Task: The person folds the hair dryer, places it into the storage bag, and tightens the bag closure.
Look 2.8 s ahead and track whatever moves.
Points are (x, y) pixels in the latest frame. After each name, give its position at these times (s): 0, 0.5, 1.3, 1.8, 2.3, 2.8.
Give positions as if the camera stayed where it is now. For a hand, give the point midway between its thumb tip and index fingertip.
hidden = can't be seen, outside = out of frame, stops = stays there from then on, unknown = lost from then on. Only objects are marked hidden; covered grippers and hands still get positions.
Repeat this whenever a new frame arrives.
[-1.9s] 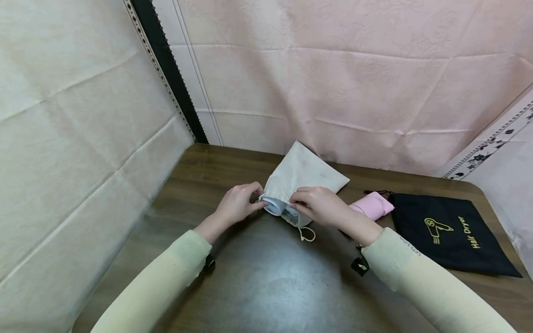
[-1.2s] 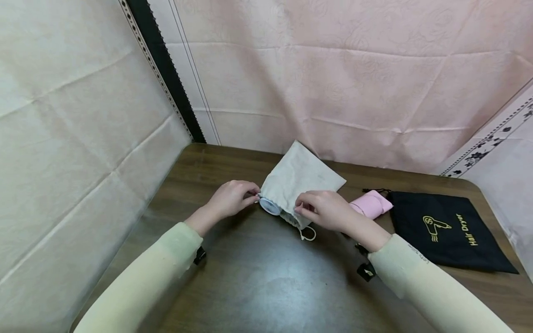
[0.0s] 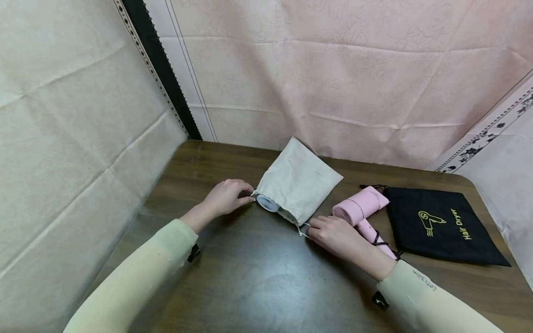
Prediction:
left hand: (252, 197) (249, 197) (244, 191) (242, 186) (242, 169) (229, 166)
right hand: (309, 236) (310, 232) (320, 226) (343, 205) (369, 180) (391, 178)

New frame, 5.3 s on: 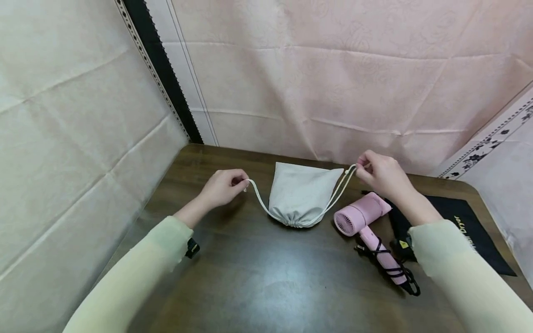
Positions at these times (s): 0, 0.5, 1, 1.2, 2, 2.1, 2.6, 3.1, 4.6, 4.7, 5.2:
pink folding hair dryer: (364, 224) (364, 224) (364, 224) (364, 224) (364, 224) (364, 224) (365, 224) (364, 223) (339, 261) (335, 264) (313, 278)
left hand: (247, 183) (260, 176) (260, 174) (259, 178) (268, 189) (269, 190) (269, 198) (270, 203) (274, 227) (273, 228) (264, 233)
right hand: (359, 168) (345, 170) (368, 196) (375, 208) (374, 241) (373, 245) (372, 248) (372, 245) (363, 283) (359, 286) (342, 297)

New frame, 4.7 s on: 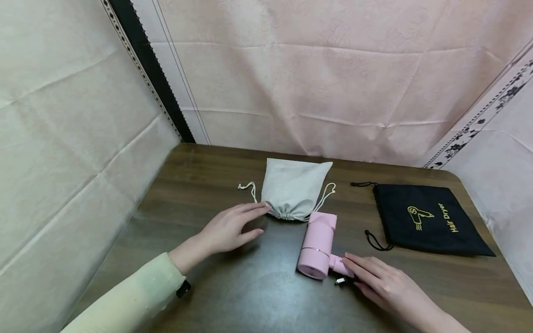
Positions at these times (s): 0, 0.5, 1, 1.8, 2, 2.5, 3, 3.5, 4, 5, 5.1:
pink folding hair dryer: (325, 253) (304, 266) (289, 263) (293, 259) (294, 260) (294, 259) (296, 264) (297, 263) (301, 264) (304, 225) (306, 224)
left hand: (264, 221) (256, 226) (252, 230) (271, 260) (277, 262) (284, 265) (288, 273) (290, 275) (293, 270) (296, 232) (296, 229)
right hand: (348, 272) (331, 283) (316, 269) (329, 243) (340, 234) (343, 230) (341, 233) (341, 227) (345, 225) (339, 178) (339, 175)

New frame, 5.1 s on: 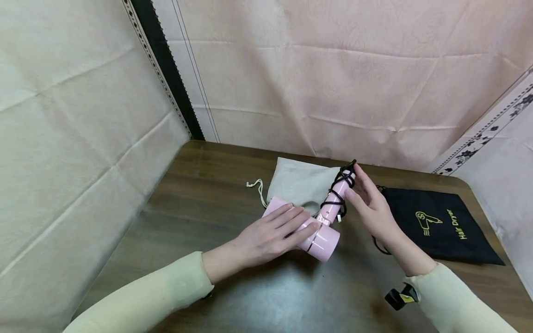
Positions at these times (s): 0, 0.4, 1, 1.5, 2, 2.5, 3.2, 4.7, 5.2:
pink folding hair dryer: (315, 224) (318, 221) (313, 215) (310, 212) (311, 207) (309, 206) (309, 207) (308, 215) (308, 222)
left hand: (305, 228) (307, 227) (301, 222) (301, 220) (301, 216) (299, 214) (300, 216) (307, 228) (306, 234)
right hand: (348, 177) (345, 167) (336, 160) (332, 156) (330, 152) (325, 149) (323, 149) (297, 173) (290, 186)

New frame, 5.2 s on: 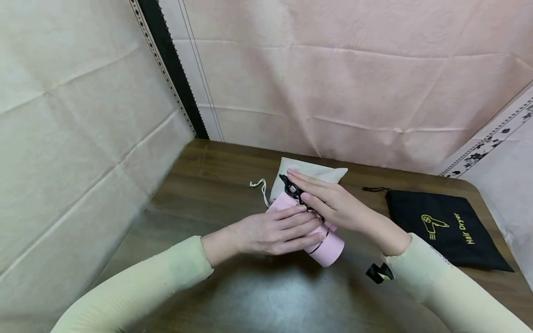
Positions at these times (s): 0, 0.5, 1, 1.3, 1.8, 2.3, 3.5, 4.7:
pink folding hair dryer: (311, 224) (307, 225) (305, 244) (312, 257) (325, 258) (327, 254) (322, 254) (322, 255)
black hair dryer storage bag: (444, 229) (444, 229) (444, 229) (444, 229) (444, 229) (444, 229) (443, 228) (431, 228)
left hand: (309, 236) (302, 238) (301, 255) (310, 267) (325, 270) (321, 263) (293, 239) (316, 261)
right hand: (293, 187) (309, 187) (335, 194) (345, 198) (357, 203) (373, 204) (395, 219) (417, 209)

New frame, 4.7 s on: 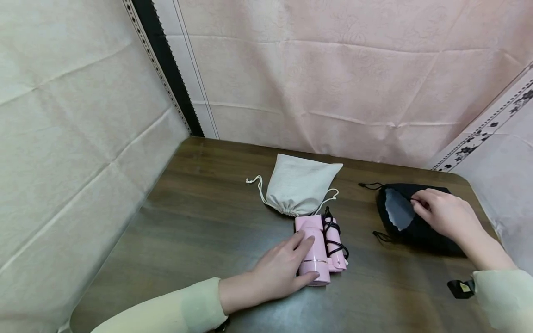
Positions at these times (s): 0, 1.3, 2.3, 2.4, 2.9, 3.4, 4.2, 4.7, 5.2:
pink folding hair dryer: (320, 249) (333, 240) (335, 238) (335, 238) (335, 237) (336, 238) (347, 225) (364, 222) (366, 231)
black hair dryer storage bag: (425, 220) (416, 220) (414, 221) (414, 220) (414, 221) (415, 220) (414, 219) (410, 218) (396, 210)
left hand: (313, 256) (321, 240) (322, 242) (322, 241) (322, 241) (321, 240) (327, 229) (343, 225) (347, 232)
right hand: (411, 203) (406, 210) (403, 211) (403, 211) (403, 213) (401, 213) (403, 213) (406, 210) (395, 209)

